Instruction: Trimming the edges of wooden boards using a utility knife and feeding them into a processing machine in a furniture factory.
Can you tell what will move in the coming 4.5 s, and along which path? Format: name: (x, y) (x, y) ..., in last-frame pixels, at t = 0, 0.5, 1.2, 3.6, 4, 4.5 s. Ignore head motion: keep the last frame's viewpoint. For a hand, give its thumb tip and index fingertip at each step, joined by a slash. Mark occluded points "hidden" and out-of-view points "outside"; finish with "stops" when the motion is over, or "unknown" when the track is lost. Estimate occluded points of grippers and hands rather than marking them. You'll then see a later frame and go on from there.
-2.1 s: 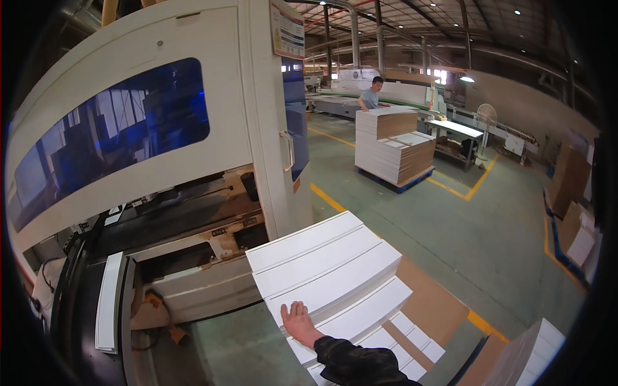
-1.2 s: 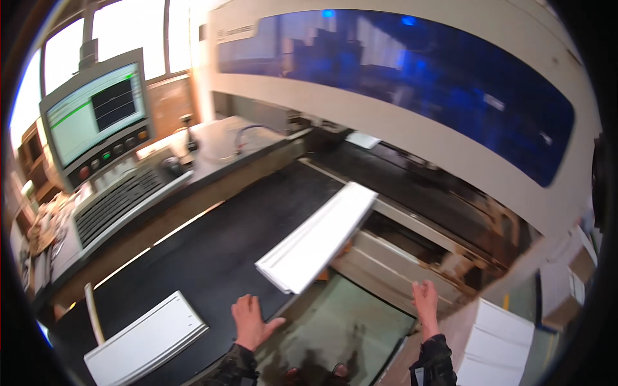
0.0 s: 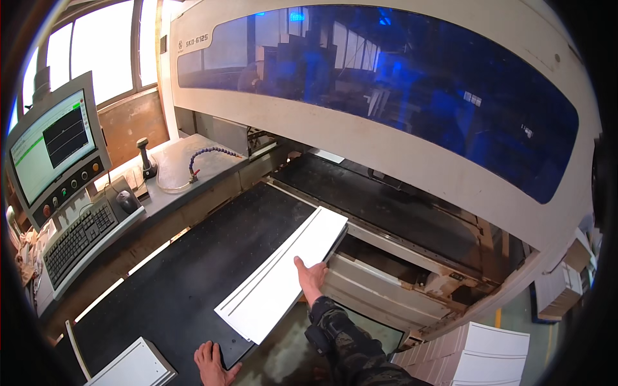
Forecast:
long white grooved board: (284, 273) (277, 274) (272, 268) (266, 180) (242, 176) (227, 173)
long white grooved board with drilled holes: hidden (271, 175) (201, 221) (139, 368) stops
left hand: (242, 365)/(218, 344) (234, 371)/(212, 349) (189, 270)/(175, 247) (262, 246)/(247, 234) (257, 234)/(240, 227) (257, 234)/(242, 227)
right hand: (295, 259)/(318, 266) (293, 259)/(318, 264) (299, 267)/(310, 260) (295, 199)/(296, 199) (255, 203)/(257, 205) (236, 205)/(242, 209)

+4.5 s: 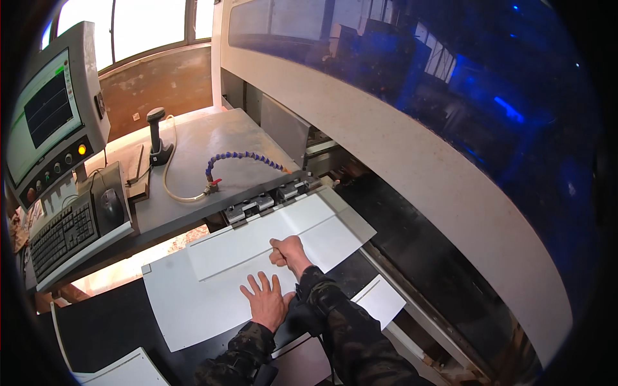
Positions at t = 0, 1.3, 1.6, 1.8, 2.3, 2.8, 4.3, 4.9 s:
long white grooved board: (263, 237) (288, 241) (356, 226) stops
long white grooved board with drilled holes: (121, 374) (121, 374) (121, 374) (121, 374) (104, 375) (104, 378) (108, 375) (113, 373)
left hand: (292, 294)/(273, 277) (290, 322)/(288, 306) outside outside unknown
right hand: (271, 239)/(278, 249) (292, 239)/(295, 242) (277, 247)/(283, 258) (193, 310)/(201, 306) (137, 384)/(141, 377) outside/(126, 382) unknown

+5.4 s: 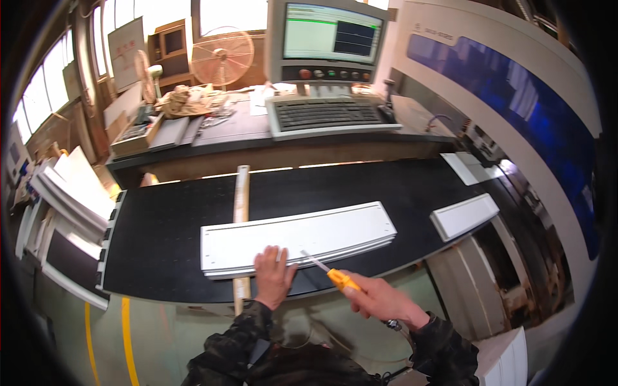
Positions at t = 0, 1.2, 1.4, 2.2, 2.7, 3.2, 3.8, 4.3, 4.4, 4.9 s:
long white grooved board with drilled holes: (299, 237) (372, 226) stops
left hand: (293, 267)/(282, 250) (306, 349)/(313, 351) (338, 336)/(344, 334) (382, 297)/(391, 283) (376, 293)/(384, 280) (377, 293)/(384, 280) (376, 294)/(384, 280) (386, 287)/(389, 275) (395, 284)/(397, 271) (406, 269)/(407, 255)
right hand: (345, 290)/(338, 275) (373, 330)/(369, 330) (422, 366)/(418, 364) (467, 369)/(466, 368) (469, 363)/(468, 363) (460, 363)/(460, 361) (454, 363)/(453, 362) (475, 302)/(473, 302) (479, 274)/(477, 276) (478, 210)/(482, 223)

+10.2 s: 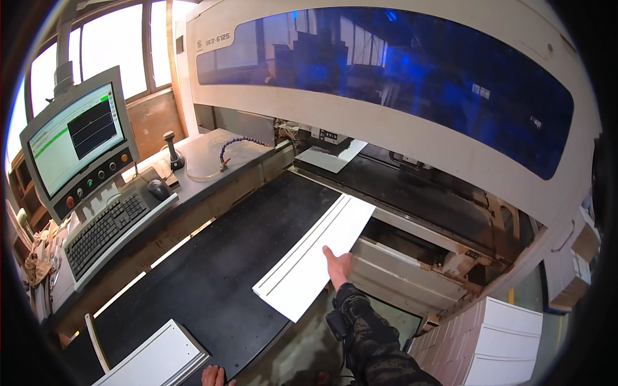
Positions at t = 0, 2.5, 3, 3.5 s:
long white grooved board: (316, 255) (325, 239) (327, 239) (387, 228)
left hand: (235, 382)/(224, 369) (303, 275)/(307, 258) (332, 248)/(331, 253) (358, 245)/(349, 238)
right hand: (326, 249)/(345, 256) (309, 256)/(332, 262) (328, 248)/(351, 255) (345, 244)/(371, 250)

